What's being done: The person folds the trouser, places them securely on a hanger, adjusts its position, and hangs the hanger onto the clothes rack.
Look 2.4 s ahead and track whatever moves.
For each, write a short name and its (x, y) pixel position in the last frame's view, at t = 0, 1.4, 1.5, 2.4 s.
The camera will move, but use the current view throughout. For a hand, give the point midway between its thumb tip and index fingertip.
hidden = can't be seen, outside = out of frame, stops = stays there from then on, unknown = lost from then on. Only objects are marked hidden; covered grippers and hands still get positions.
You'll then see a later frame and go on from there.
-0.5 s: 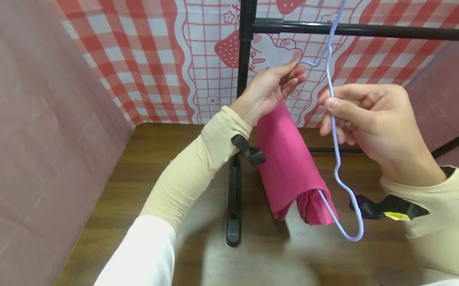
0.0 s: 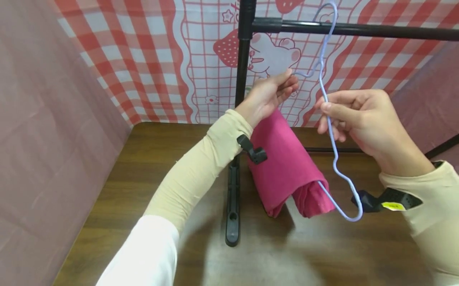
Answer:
light blue wire hanger: (323, 87) (377, 87) (379, 86) (400, 88)
folded pink trousers: (287, 167) (323, 166) (324, 165) (335, 163)
left hand: (298, 73) (332, 81) (332, 82) (342, 91)
right hand: (322, 107) (386, 114) (389, 114) (413, 108)

